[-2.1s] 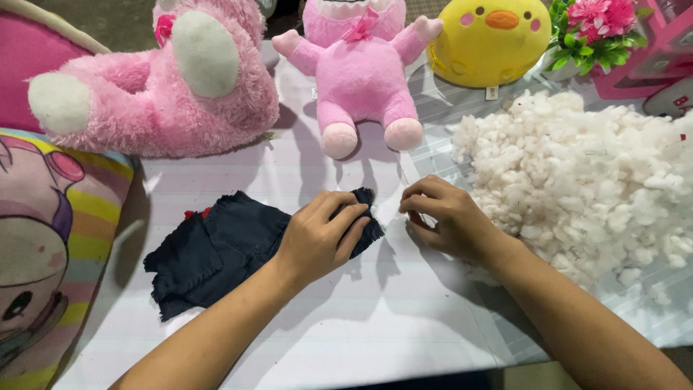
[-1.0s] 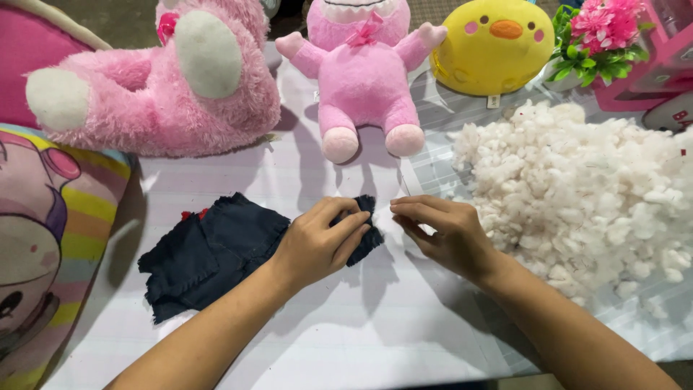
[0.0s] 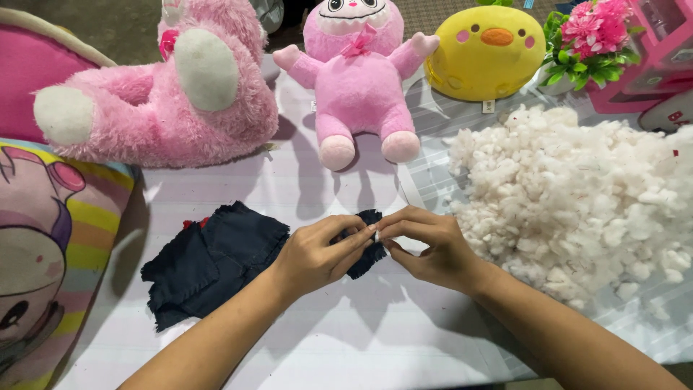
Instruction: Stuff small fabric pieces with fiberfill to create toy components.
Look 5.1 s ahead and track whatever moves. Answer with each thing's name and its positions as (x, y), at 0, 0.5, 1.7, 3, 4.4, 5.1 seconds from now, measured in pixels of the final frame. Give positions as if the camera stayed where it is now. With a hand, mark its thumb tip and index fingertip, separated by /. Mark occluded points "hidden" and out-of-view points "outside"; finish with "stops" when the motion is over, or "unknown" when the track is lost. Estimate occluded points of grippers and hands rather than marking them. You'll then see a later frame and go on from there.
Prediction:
right hand: (382, 238)/(378, 239) (381, 242)/(374, 242) (387, 233)/(389, 223) (374, 253)/(377, 245) (378, 247)/(370, 246) (376, 261)/(369, 251)

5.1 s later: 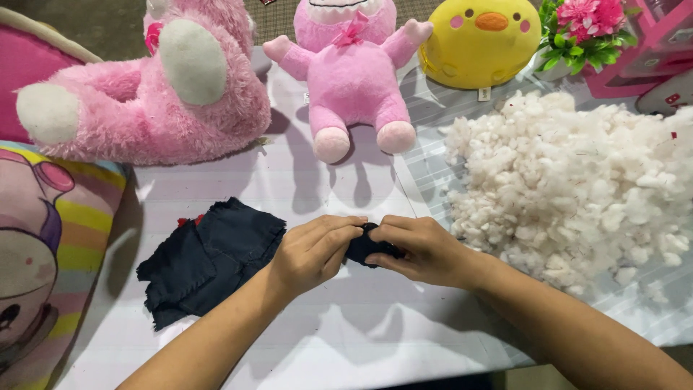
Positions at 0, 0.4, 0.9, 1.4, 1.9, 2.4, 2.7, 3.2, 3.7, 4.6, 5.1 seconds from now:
small navy fabric piece: (368, 246) (370, 259) (364, 233) (362, 232) (363, 228) (360, 227) (362, 230) (365, 230) (356, 232) (359, 233) (365, 232)
left hand: (356, 228)/(365, 231) (367, 240)/(372, 243) (373, 250)/(360, 224) (368, 245)/(371, 222) (367, 245)/(369, 219) (367, 241)/(364, 215) (368, 242)/(365, 217) (368, 243)/(367, 219) (365, 244)/(365, 220) (367, 246)/(367, 221) (368, 244)/(368, 226)
right hand: (374, 256)/(367, 246) (366, 262)/(373, 265) (381, 243)/(386, 238) (378, 237)/(386, 237) (384, 233)/(392, 233) (380, 236)/(378, 228) (379, 237)/(378, 236) (381, 235)/(380, 236) (375, 236)/(376, 245) (385, 237)/(378, 245) (387, 236)/(379, 242)

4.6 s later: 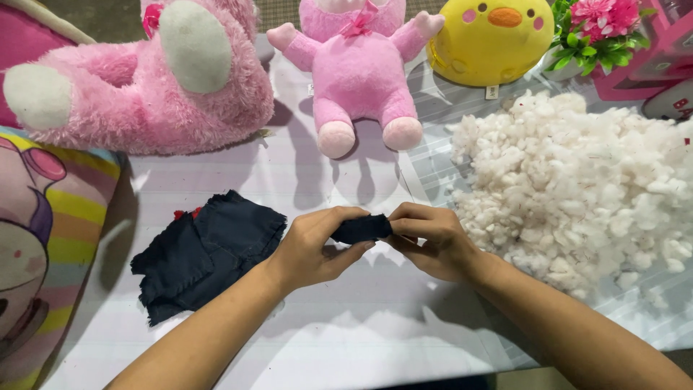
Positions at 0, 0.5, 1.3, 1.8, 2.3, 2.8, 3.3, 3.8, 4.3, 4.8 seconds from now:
left hand: (369, 242)/(370, 217) (370, 240)/(371, 222) (385, 251)/(383, 222) (369, 235)/(367, 224) (365, 224)/(368, 206) (370, 226)/(371, 200) (376, 237)/(377, 219) (370, 229)/(370, 224) stops
right hand: (387, 234)/(380, 242) (389, 233)/(381, 239) (390, 242)/(390, 253) (393, 231)/(383, 227) (425, 197)/(419, 173) (452, 191)/(437, 165) (436, 186)/(428, 173) (430, 193)/(422, 176) (394, 222)/(389, 227) (388, 228)/(378, 235)

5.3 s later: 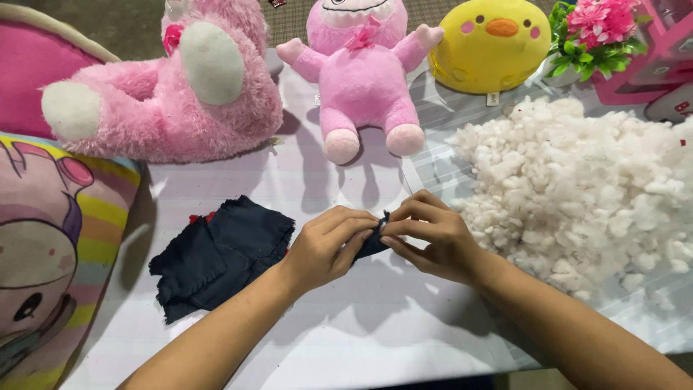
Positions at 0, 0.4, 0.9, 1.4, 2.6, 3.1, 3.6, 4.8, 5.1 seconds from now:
small navy fabric piece: (371, 237) (375, 242) (374, 231) (372, 260) (380, 259) (384, 266) (391, 268) (443, 303) (434, 315)
small white fiberfill tuft: (383, 226) hidden hidden hidden (405, 241) (402, 246) (410, 253) hidden hidden
left hand: (371, 228)/(380, 227) (375, 229)/(383, 226) (354, 180)/(347, 185) (453, 362)/(440, 343) (390, 254)/(395, 241) (392, 262)/(389, 251) (400, 280)/(400, 264) (464, 289)/(465, 242) (343, 99)/(347, 98)
right hand: (388, 232)/(380, 236) (390, 234)/(380, 232) (392, 225)/(386, 223) (398, 248)/(394, 248) (407, 250)/(395, 229) unknown

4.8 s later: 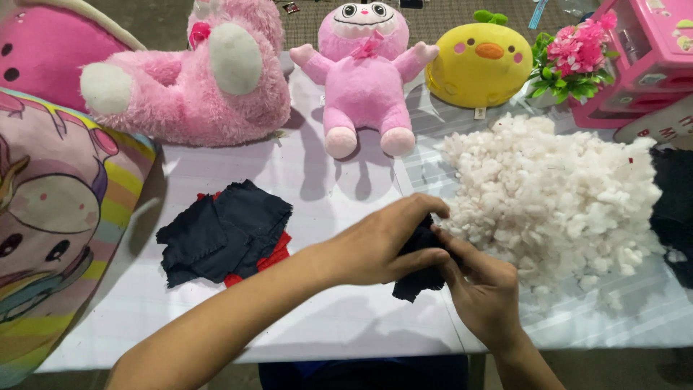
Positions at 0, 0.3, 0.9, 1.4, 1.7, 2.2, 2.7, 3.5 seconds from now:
small navy fabric piece: (419, 263) (411, 277) (467, 313) (409, 237) (402, 234) (392, 225) (388, 225) (398, 233)
small white fiberfill tuft: hidden hidden hidden hidden (410, 209) (398, 204) (395, 205) (406, 217)
left hand: (435, 246)/(439, 209) (349, 84)/(352, 82) (383, 199)/(373, 200) (408, 240)/(414, 207) (401, 241)/(402, 214) (394, 234)/(392, 209) (389, 235)/(392, 194) (397, 240)/(401, 215)
right hand: (436, 260)/(443, 229) (433, 275)/(431, 252) (484, 305)/(464, 285) (436, 232)/(419, 191) (511, 374)/(481, 357) (461, 286)/(455, 251) (473, 217)/(461, 195) (453, 220)/(443, 193)

